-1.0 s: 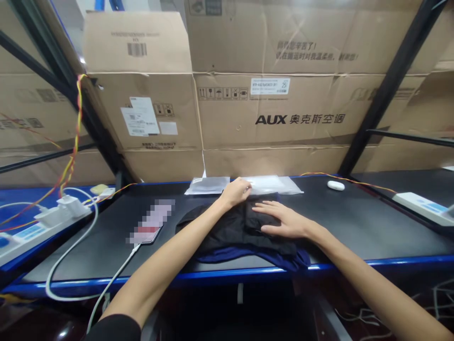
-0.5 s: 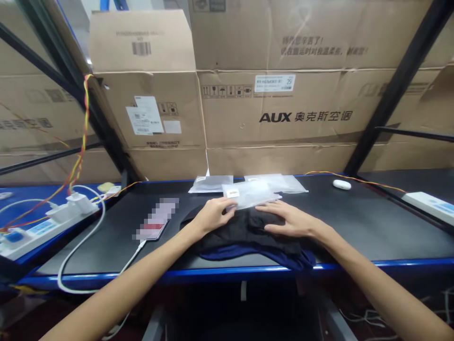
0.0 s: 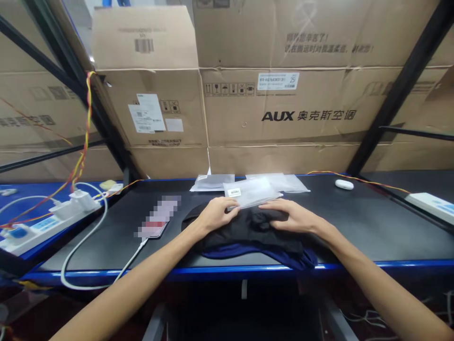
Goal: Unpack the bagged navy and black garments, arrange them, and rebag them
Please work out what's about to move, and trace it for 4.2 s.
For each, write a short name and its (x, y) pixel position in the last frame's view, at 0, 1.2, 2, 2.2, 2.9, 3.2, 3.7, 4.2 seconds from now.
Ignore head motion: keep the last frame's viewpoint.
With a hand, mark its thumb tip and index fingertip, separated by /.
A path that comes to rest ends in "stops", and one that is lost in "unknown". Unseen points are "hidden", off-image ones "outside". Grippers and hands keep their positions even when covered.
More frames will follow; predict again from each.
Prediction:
black garment: (267, 217) (270, 209) (253, 212) (250, 205) (246, 201) stops
left hand: (239, 209)/(241, 209) (232, 205)/(239, 203) (238, 209)/(248, 202) (238, 209)/(248, 202) (236, 208)/(241, 211) (234, 208)/(239, 212) (234, 208)/(241, 211) (234, 207)/(241, 208)
right hand: (272, 224)/(258, 209) (275, 215)/(266, 207) (260, 219)/(244, 207) (255, 207)/(244, 199) (248, 201)/(248, 197) (248, 210)/(242, 197) (242, 196)/(240, 190) (253, 201)/(239, 194)

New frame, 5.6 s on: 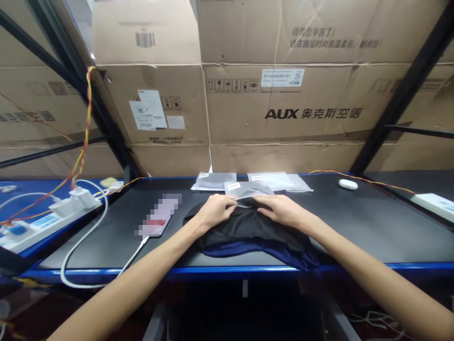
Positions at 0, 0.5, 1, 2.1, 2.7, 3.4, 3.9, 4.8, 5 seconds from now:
left hand: (234, 206)/(240, 209) (235, 207)/(240, 211) (235, 207)/(239, 211) (231, 203)/(236, 205) (229, 204)/(234, 202) (259, 205)/(264, 203) (269, 209)/(264, 210) (237, 207)/(237, 207) (223, 204)/(223, 206)
right hand: (261, 209)/(251, 201) (263, 201)/(258, 204) (261, 204)/(253, 204) (264, 214)/(255, 204) (275, 207)/(273, 208) (276, 206)/(273, 208) (275, 206)/(276, 212) (280, 206)/(280, 212) (282, 205)/(281, 212)

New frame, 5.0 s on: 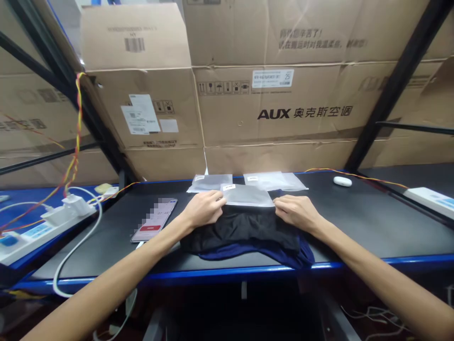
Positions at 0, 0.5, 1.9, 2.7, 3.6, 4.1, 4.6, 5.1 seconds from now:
frosted plastic zip bag: (246, 195) (250, 196) (208, 178) stops
left hand: (218, 206)/(219, 207) (242, 211)/(253, 194) (235, 214)/(240, 199) (232, 205)/(233, 195) (224, 193)/(226, 189) (216, 211)/(226, 212) (212, 241)/(212, 233) (205, 214)/(208, 215)
right hand: (278, 205)/(277, 211) (276, 206)/(274, 211) (260, 220)/(253, 206) (254, 222)/(246, 205) (272, 192)/(268, 192) (282, 215)/(272, 215) (284, 242)/(278, 235) (284, 216)/(280, 218)

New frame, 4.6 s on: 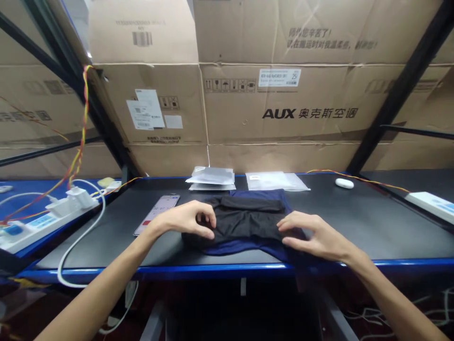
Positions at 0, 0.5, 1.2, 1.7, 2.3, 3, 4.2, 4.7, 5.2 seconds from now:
black garment: (245, 220) (243, 215) (236, 212) (232, 209) (256, 214) (252, 214) (276, 219) (264, 216) (266, 216)
left hand: (215, 238)/(214, 229) (208, 210)/(211, 212) (204, 204)/(192, 210) (207, 202)/(202, 202) (252, 226)/(254, 221) (234, 215)/(214, 221) (282, 231)/(277, 206) (235, 223)/(235, 205) (245, 195)/(253, 191)
right hand: (285, 241)/(280, 234) (286, 215)/(281, 217) (262, 215)/(255, 207) (238, 233)/(231, 217) (274, 223)/(267, 211) (274, 229)/(268, 210) (301, 215)/(292, 202) (268, 235)/(255, 211) (268, 234)/(257, 212)

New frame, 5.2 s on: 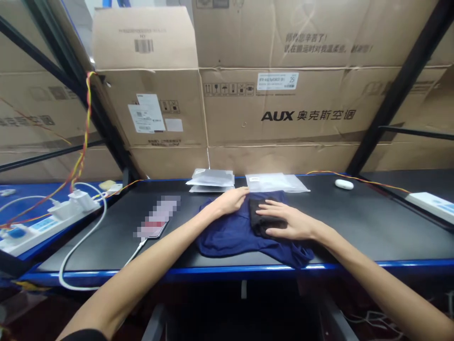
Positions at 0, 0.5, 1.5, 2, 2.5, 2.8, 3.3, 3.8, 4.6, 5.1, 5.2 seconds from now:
black garment: (265, 216) (265, 216) (265, 216) (267, 217) (270, 212) (272, 206) (251, 213) (250, 213) (244, 203) (244, 201) (243, 198)
frosted plastic zip bag: (267, 182) (267, 183) (253, 194) (243, 194) (237, 195) (238, 194) (241, 192) stops
left hand: (246, 196)/(253, 192) (252, 192)/(254, 192) (242, 204)/(245, 205) (232, 210)/(240, 209) (234, 207)/(233, 211) (235, 208)/(237, 203) (235, 211)/(243, 204) (228, 211)/(240, 208) (231, 212)/(238, 213) stops
right hand: (269, 235)/(257, 213) (275, 238)/(259, 212) (273, 237)/(258, 212) (273, 229)/(259, 219) (275, 217)/(264, 209) (279, 211)/(271, 205) (258, 229)/(241, 214) (259, 227)/(241, 212) (241, 203)/(244, 199) (251, 205)/(241, 201) (247, 202)/(239, 197)

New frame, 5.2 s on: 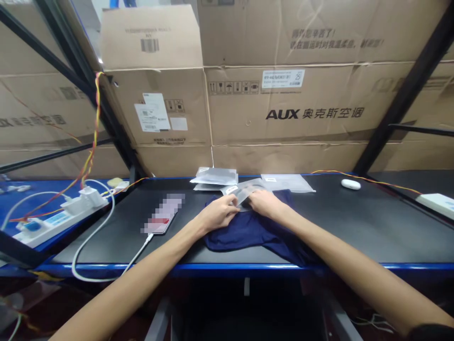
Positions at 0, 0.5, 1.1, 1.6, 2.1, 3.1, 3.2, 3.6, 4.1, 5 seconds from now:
frosted plastic zip bag: (246, 190) (248, 191) (249, 192) (250, 193) (249, 194) (245, 193) (245, 193) (251, 197) (252, 197) (218, 169)
left hand: (237, 213)/(241, 214) (236, 211)/(240, 214) (235, 210)/(240, 213) (233, 207)/(241, 203) (229, 204)/(233, 204) (270, 209)/(267, 208) (268, 209)/(266, 208) (240, 208)/(240, 209) (231, 208)/(238, 199) (216, 177)/(219, 168)
right hand: (250, 201)/(242, 196) (256, 204)/(247, 199) (257, 203)/(248, 193) (272, 203)/(265, 202) (278, 205)/(271, 203) (279, 207)/(277, 212) (279, 207)/(276, 212) (282, 208)/(280, 213) unknown

